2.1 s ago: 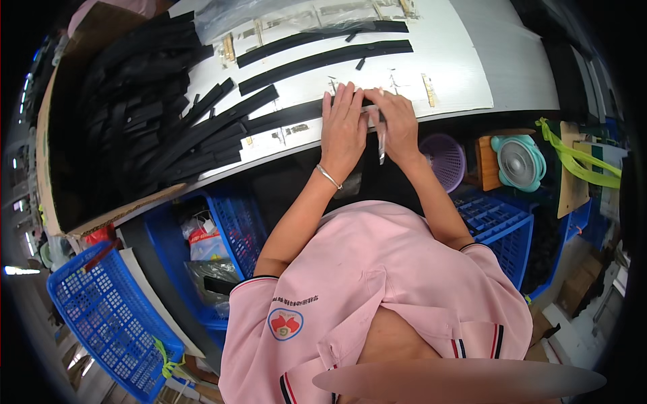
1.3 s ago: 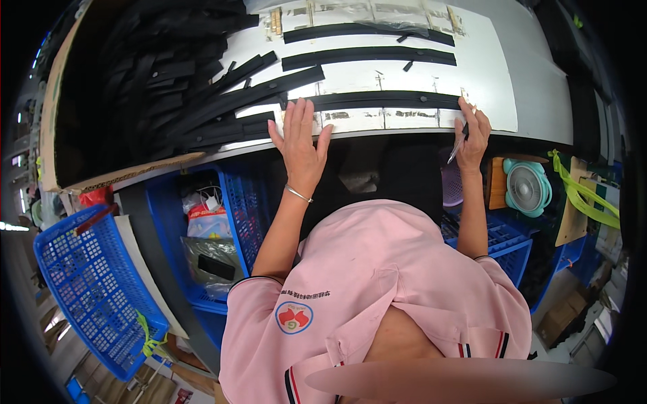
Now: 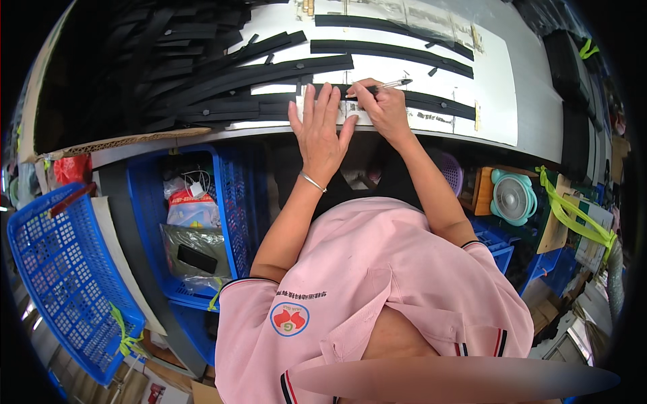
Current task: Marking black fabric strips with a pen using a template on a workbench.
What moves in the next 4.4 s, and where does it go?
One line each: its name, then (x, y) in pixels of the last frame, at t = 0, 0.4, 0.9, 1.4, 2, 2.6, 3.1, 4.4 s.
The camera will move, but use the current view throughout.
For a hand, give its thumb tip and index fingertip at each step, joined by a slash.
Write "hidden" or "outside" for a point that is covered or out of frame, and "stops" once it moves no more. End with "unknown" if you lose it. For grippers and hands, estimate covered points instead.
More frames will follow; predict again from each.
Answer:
pen with black grip: (382, 87) (384, 88) (437, 95) (428, 95) (425, 98) (480, 107) (468, 106) (450, 103)
black zipper strip: hidden (397, 99) (393, 99) (397, 99) (396, 98) (404, 99) (402, 101) (381, 79)
right hand: (355, 88)/(353, 92) (359, 90)/(352, 96) (417, 87)/(412, 95) (407, 92)/(405, 88) (408, 94)/(406, 100) (465, 96)/(454, 101) (456, 96)/(448, 101) (431, 88)/(449, 80)

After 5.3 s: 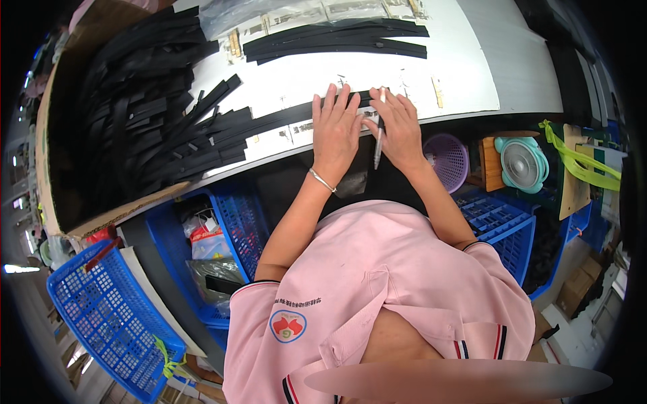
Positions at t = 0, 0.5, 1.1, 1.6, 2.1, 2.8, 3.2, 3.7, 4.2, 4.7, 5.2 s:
pen with black grip: (379, 139) (433, 133) (339, 97) (326, 97) (323, 100) (385, 84) (379, 86) (378, 91) (422, 85) (434, 82) (434, 84)
black zipper strip: (321, 108) (343, 103) stops
left hand: (359, 118)/(359, 96) (310, 139)/(285, 116) (313, 138)/(286, 114) unknown
right hand: (369, 120)/(376, 100) (422, 111)/(429, 95) (308, 99)/(305, 96) (300, 104)/(302, 103) (300, 113)/(302, 116) (359, 86)/(360, 92) (355, 90)/(355, 90) (354, 93)/(357, 98) (393, 87)/(387, 93) (412, 77)/(408, 82) (410, 81)/(408, 85)

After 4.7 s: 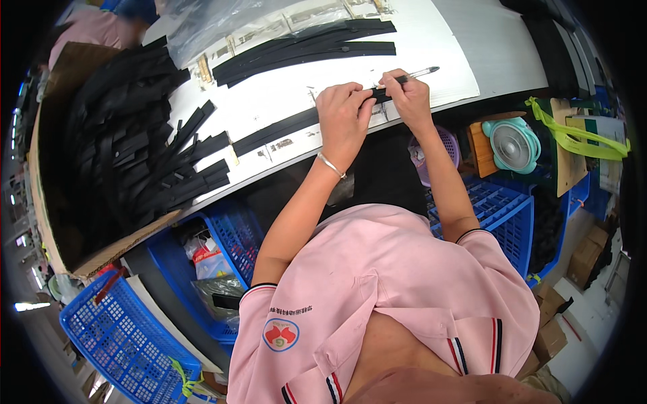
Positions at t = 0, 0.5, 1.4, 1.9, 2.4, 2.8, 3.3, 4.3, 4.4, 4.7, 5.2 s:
pen with black grip: (407, 78) (408, 80) (430, 84) (425, 80) (414, 98) (393, 142) (416, 125) (329, 104) (320, 102) (292, 106) (295, 105)
black zipper strip: (320, 114) (321, 115) (309, 77) (307, 72) stops
black zipper strip: (178, 164) (178, 164) (178, 164) (176, 161) (251, 134) (294, 122) (311, 110) (301, 129) (300, 129) (294, 135) (291, 136)
left hand: (371, 102)/(369, 95) (372, 103)/(372, 96) (351, 87)/(347, 65) (211, 160)/(209, 137) (302, 113)/(302, 107) (353, 104)/(355, 95) (320, 120)/(317, 105) (284, 151)/(259, 135) stops
right hand: (384, 76)/(381, 82) (383, 80)/(382, 84) (402, 80)/(396, 86) (398, 77)/(392, 81) (389, 78)/(388, 66) (380, 115)/(378, 99) (407, 103)/(406, 85) (304, 107)/(296, 105) (291, 109)/(285, 107) (270, 120)/(276, 119) (272, 123)/(276, 125)

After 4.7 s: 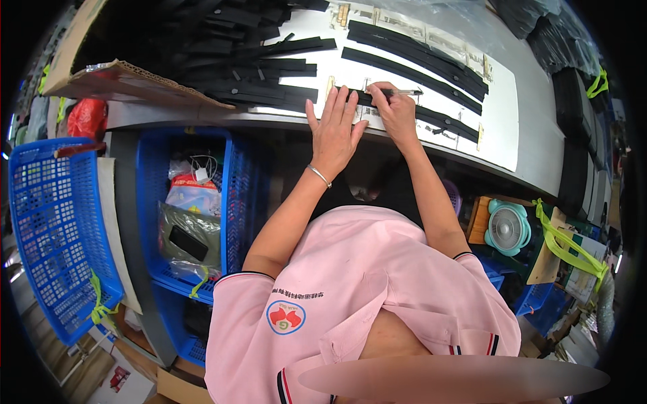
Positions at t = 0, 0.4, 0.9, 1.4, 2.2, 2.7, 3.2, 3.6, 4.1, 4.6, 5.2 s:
pen with black grip: (394, 92) (398, 93) (395, 96) (446, 110) (437, 112) (489, 131) (477, 128) (477, 130) (473, 127) (490, 131) (452, 91)
black zipper strip: (417, 75) (417, 75) (417, 75) (417, 75) (417, 75) (417, 75) (417, 75) (417, 75) (417, 75) (417, 75) (422, 56)
black zipper strip: (410, 110) (409, 110) (410, 111) (410, 112) (409, 112) (405, 113) (406, 113) (404, 112) (404, 112) (406, 107) (418, 63)
left hand: (364, 124)/(354, 96) (364, 124)/(356, 95) (362, 125)/(355, 97) (365, 126)/(358, 94) (402, 137)/(404, 114) (398, 136)/(401, 114) (446, 130)/(448, 124) (445, 130)/(446, 125) (446, 130)/(448, 124) (543, 307)/(554, 287) (429, 336)/(431, 323)
right hand: (371, 90)/(371, 94) (371, 93)/(369, 98) (373, 96)/(369, 102) (426, 101)/(420, 106) (419, 107)/(415, 113) (469, 118)/(459, 121) (463, 118)/(457, 120) (463, 118)/(458, 121) (458, 123)/(453, 127) (473, 116)/(465, 116) (437, 79)/(448, 72)

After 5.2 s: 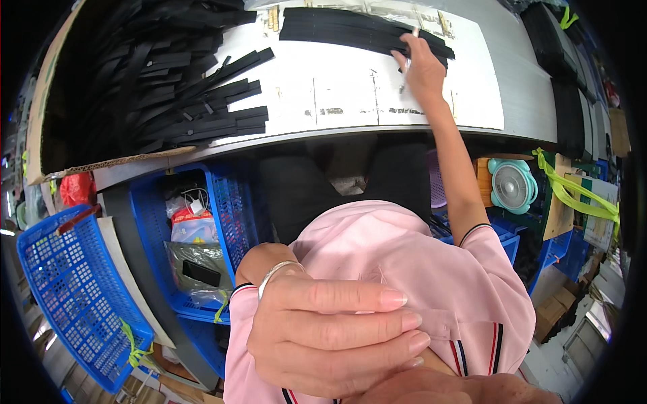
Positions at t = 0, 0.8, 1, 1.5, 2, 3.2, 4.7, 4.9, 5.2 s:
pen with black grip: (408, 61) (323, 76) (403, 107) (416, 130) (443, 139) (347, 86) (407, 88) (404, 87) (401, 86)
black zipper strip: (200, 106) (230, 85) (313, 79) (355, 82) (365, 93) (364, 98) stops
left hand: (382, 364)/(392, 347) (296, 160)/(298, 146) (327, 123)/(324, 97) (364, 116)/(360, 84) (356, 126)/(340, 91) (329, 133)/(307, 101) (332, 135)/(306, 101) (370, 137)/(354, 98) (374, 133)/(366, 101)
right hand: (389, 53)/(398, 42) (301, 75)/(303, 65) (392, 94)/(394, 82) (419, 111)/(425, 102) (439, 117)/(446, 105) (323, 89)/(322, 92) (385, 84)/(381, 92) stops

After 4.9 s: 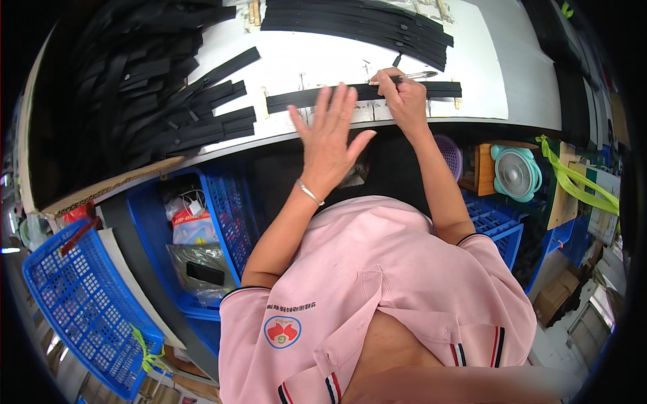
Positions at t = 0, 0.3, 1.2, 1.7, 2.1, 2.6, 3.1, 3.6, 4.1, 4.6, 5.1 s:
pen with black grip: (403, 78) (400, 77) (457, 72) (453, 76) (445, 76) (445, 78) (463, 83) (471, 89) (466, 87) (417, 135) (449, 136)
black zipper strip: (364, 92) (364, 91) (363, 88) (363, 90) (359, 88) (359, 89) (361, 87) (360, 52) stops
black zipper strip: (200, 83) (200, 83) (200, 83) (200, 83) (200, 83) (200, 83) (200, 83) (200, 83) (198, 81) (333, 93) (364, 92)
left hand: (368, 133)/(349, 92) (372, 127)/(363, 94) (365, 121)/(358, 91) (404, 104)/(404, 89) (415, 93)/(415, 87) (416, 92)/(415, 89) (414, 102)/(415, 87) (372, 64)/(371, 46) (219, 62)/(217, 58) (390, 89)/(392, 80) (337, 109)/(336, 91)
right hand: (378, 75)/(376, 83) (378, 75)/(376, 83) (434, 67)/(425, 74) (435, 70)/(426, 77) (428, 72)/(423, 77) (428, 78)/(424, 85) (442, 78)/(433, 85) (451, 77)/(439, 80) (443, 75)/(436, 79) (413, 102)/(417, 90) (447, 107)/(450, 95)

